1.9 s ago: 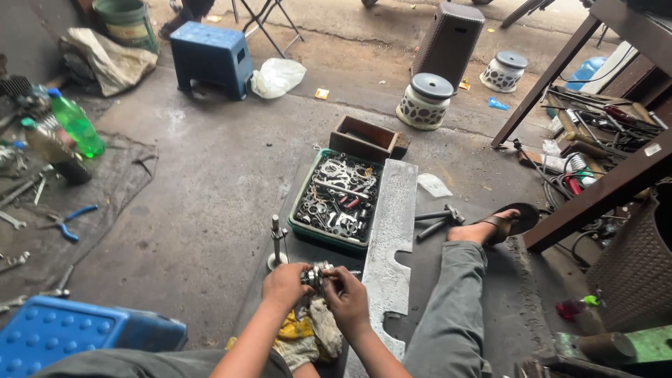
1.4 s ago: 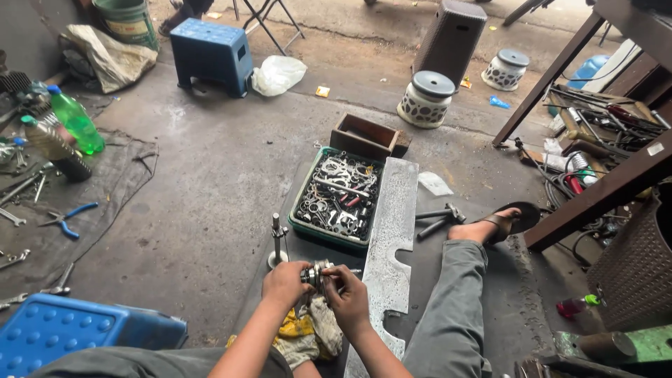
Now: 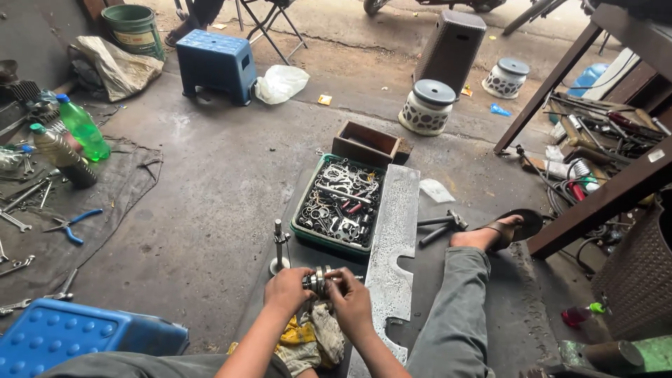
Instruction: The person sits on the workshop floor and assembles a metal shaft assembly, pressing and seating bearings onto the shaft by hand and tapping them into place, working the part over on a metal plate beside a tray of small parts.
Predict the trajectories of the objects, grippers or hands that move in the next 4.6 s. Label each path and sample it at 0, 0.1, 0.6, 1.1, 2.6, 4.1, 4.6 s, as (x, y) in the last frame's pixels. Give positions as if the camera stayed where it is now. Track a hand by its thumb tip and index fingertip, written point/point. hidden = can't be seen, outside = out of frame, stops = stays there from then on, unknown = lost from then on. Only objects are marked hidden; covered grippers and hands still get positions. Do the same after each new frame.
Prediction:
right hand: (326, 285)/(323, 281) (329, 282)/(327, 279) (329, 284)/(326, 279) (328, 286)/(326, 282) (328, 289)/(331, 277) (340, 305)/(325, 306) (317, 317)/(325, 313)

